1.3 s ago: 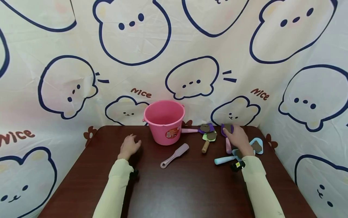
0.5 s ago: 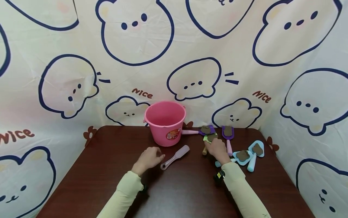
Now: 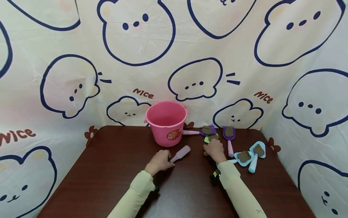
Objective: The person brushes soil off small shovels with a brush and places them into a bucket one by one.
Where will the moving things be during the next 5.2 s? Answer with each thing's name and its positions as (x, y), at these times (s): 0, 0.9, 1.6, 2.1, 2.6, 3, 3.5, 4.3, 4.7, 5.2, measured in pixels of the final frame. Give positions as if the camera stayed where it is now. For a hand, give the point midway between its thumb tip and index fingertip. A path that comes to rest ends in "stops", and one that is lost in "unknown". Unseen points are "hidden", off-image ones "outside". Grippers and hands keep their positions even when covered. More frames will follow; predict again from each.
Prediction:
pale pink brush: (177, 157) (176, 158) (175, 154) (180, 148) (183, 145) (188, 146) (192, 149) (189, 148) (185, 146) (182, 144)
green shovel with wooden handle: (208, 142) (211, 145) (210, 148) (207, 151) (201, 152) (196, 152) (195, 153) (197, 152) stops
brown soil clump: (213, 137) (212, 140) (210, 142) (204, 144) (198, 146) (190, 143) (189, 143) (189, 139) (186, 137) (182, 136)
left hand: (169, 163) (168, 163) (168, 159) (172, 153) (178, 151) (182, 152) (186, 153) (182, 153) (179, 151) (176, 149)
right hand: (203, 149) (208, 152) (210, 154) (207, 155) (201, 157) (197, 157) (195, 158) (197, 156) stops

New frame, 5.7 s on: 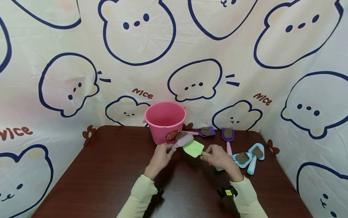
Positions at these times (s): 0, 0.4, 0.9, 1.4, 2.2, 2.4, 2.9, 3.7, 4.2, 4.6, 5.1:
pale pink brush: (179, 144) (179, 143) (187, 146) (190, 148) (189, 149) (188, 149) (185, 147) (177, 144) (177, 142) (181, 143) (189, 147)
brown soil clump: (181, 136) hidden hidden hidden hidden hidden hidden (180, 152) stops
left hand: (173, 149) (173, 148) (181, 152) (183, 154) (184, 157) (182, 156) (179, 155) (172, 152) (171, 151) (175, 152) (183, 156)

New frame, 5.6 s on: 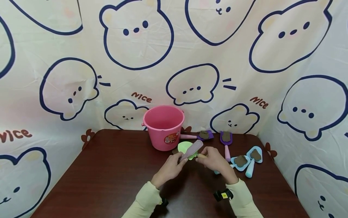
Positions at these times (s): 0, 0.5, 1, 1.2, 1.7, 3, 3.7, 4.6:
pale pink brush: (190, 152) (188, 151) (184, 149) (182, 148) (179, 146) (189, 149) (190, 151) (185, 149)
left hand: (184, 159) (182, 158) (179, 157) (177, 157) (173, 154) (183, 157) (184, 157) (179, 156)

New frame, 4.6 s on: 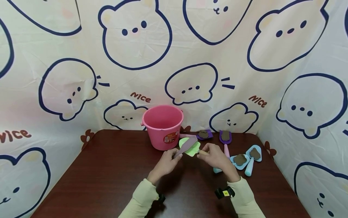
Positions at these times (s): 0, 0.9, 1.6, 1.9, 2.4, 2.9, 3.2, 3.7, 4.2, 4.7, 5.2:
pale pink brush: (184, 148) (178, 145) (173, 143) (173, 143) (173, 142) (174, 143) (178, 143) (183, 145) (187, 147) (185, 147) (182, 146)
left hand: (179, 155) (172, 153) (168, 151) (167, 151) (167, 150) (169, 150) (173, 151) (178, 154) (181, 155) (179, 154) (176, 154)

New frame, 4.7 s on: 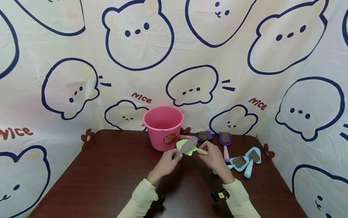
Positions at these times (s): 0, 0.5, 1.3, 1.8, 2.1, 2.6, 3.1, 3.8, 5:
pale pink brush: (185, 148) (182, 147) (176, 145) (173, 146) (176, 145) (184, 147) (187, 149) (184, 147) (176, 145)
left hand: (179, 155) (176, 154) (170, 153) (168, 153) (170, 153) (178, 155) (181, 156) (177, 155) (171, 153)

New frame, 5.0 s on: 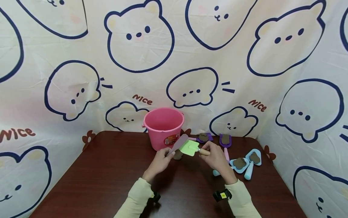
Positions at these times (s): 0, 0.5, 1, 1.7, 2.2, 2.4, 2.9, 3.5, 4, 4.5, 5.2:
pale pink brush: (176, 147) (184, 148) (188, 150) (184, 148) (179, 148) (178, 147) (175, 146) (171, 146) (170, 147) (171, 146) (173, 147)
green shovel with wooden handle: (196, 150) (196, 150) (196, 150) (196, 150) (197, 150) (197, 150) (198, 149) (197, 148) (194, 143) (190, 130) (176, 118)
left hand: (171, 154) (178, 155) (182, 156) (178, 156) (174, 155) (173, 155) (169, 154) (165, 153) stops
right hand: (198, 153) (197, 153) (195, 154) (197, 154) (198, 153) (198, 153) (199, 153) (198, 153) (194, 148) (188, 134) (175, 120)

